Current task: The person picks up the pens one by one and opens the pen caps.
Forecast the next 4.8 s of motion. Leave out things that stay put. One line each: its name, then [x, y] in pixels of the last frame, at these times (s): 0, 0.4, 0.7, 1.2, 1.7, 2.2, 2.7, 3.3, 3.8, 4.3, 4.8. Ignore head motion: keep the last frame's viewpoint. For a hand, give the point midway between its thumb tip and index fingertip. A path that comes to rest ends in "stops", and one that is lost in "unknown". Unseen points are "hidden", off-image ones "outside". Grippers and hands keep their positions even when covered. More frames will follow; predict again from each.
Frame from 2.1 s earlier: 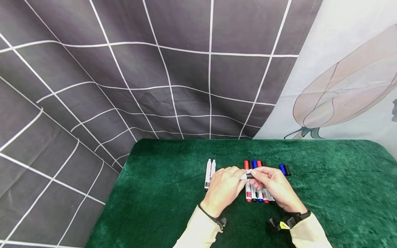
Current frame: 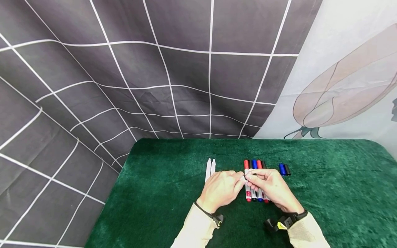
white marker with black end: [241, 179] [240, 180] [239, 180] [238, 181] [238, 180] [238, 181] [237, 181] [233, 174] [232, 172] [229, 163] [216, 160]
black marker cap: [247, 176] [247, 177] [247, 177] [248, 177] [247, 176] [248, 176] [248, 176] [246, 168] [255, 163] [266, 158] [278, 156]
left hand: [244, 183] [245, 184] [244, 185] [244, 185] [245, 184] [245, 186] [244, 185] [242, 176] [241, 172] [233, 163] [221, 157]
right hand: [249, 177] [249, 177] [249, 178] [248, 178] [248, 178] [248, 178] [248, 177] [248, 170] [257, 164] [268, 157] [282, 157]

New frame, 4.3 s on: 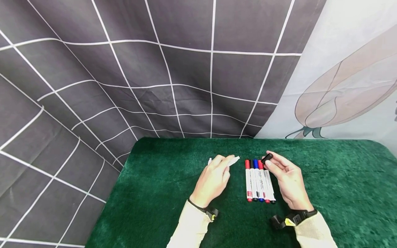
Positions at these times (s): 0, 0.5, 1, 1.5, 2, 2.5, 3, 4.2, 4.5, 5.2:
white marker with black end: [230, 163] [217, 160] [206, 159] [203, 163] [203, 166] [205, 167] [205, 166] hidden hidden [204, 174]
black marker cap: [267, 158] [279, 156] [289, 159] [291, 163] [293, 166] [293, 168] [292, 168] hidden hidden hidden
left hand: [234, 163] [222, 157] [210, 158] [206, 163] [207, 167] [208, 169] [209, 171] [212, 161] [221, 164] [243, 176]
right hand: [270, 157] [283, 157] [293, 159] [298, 164] [301, 167] [300, 169] [299, 169] [298, 164] [294, 163] [279, 163]

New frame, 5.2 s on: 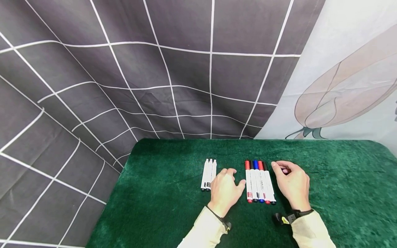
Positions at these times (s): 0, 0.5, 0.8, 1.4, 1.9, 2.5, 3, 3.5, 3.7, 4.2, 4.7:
white marker with red end: [249, 184] [249, 184] [249, 184] [245, 179] [237, 177] [238, 172] [240, 173] [239, 174] [239, 173] [242, 176] [242, 178]
red marker cap: [247, 165] [247, 165] [247, 165] [245, 165] [241, 165] [251, 164] [254, 172] [254, 174] [254, 173] [250, 175] [250, 176]
left hand: [243, 177] [250, 183] [251, 185] [252, 189] [237, 186] [235, 178] [235, 176] [237, 173] [242, 173] [250, 176] [249, 180]
right hand: [279, 163] [274, 165] [273, 165] [272, 166] [270, 166] [267, 166] [259, 168] [256, 174] [255, 175] [253, 176] [253, 177]

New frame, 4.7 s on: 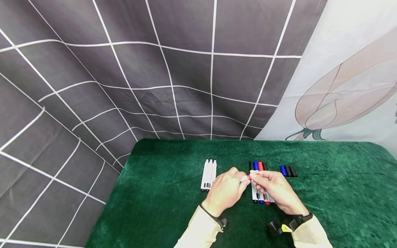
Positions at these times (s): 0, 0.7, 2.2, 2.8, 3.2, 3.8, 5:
left hand: [249, 181] [248, 182] [248, 185] [249, 186] [249, 186] [249, 186] [245, 188]

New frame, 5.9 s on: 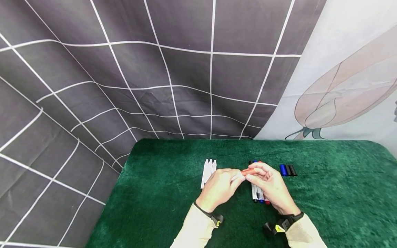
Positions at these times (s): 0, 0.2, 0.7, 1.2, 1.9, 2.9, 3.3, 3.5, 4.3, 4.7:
white marker with red end: [236, 176] [236, 176] [234, 171] [227, 166] [218, 164] [210, 164] [208, 164] [207, 165] [202, 166] [202, 166]
red marker cap: [248, 172] [248, 172] [255, 165] [263, 161] [269, 159] [286, 161] [298, 162] [298, 164] stops
left hand: [245, 181] [245, 180] [238, 172] [231, 164] [222, 163] [213, 163] [211, 163] [210, 164] [204, 170] [203, 171]
right hand: [250, 172] [251, 172] [259, 163] [267, 158] [274, 161] [293, 162] [304, 165] [305, 167] stops

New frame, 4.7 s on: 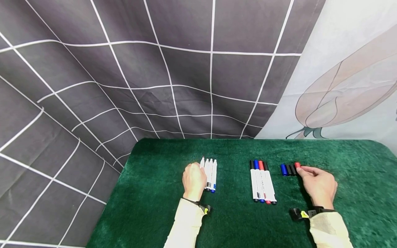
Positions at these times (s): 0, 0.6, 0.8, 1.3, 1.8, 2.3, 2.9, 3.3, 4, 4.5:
white marker with red end: [202, 165] [203, 166] [203, 166] [202, 166] [203, 165] [202, 170] [201, 174] stops
left hand: [204, 170] [203, 170] [204, 170] [204, 170] [204, 169] [213, 163] [236, 169] [253, 182] [258, 195] [252, 195]
right hand: [306, 168] [306, 169] [305, 170] [305, 170] [304, 170] [305, 168] [302, 165] [296, 165] [283, 165] [271, 168]

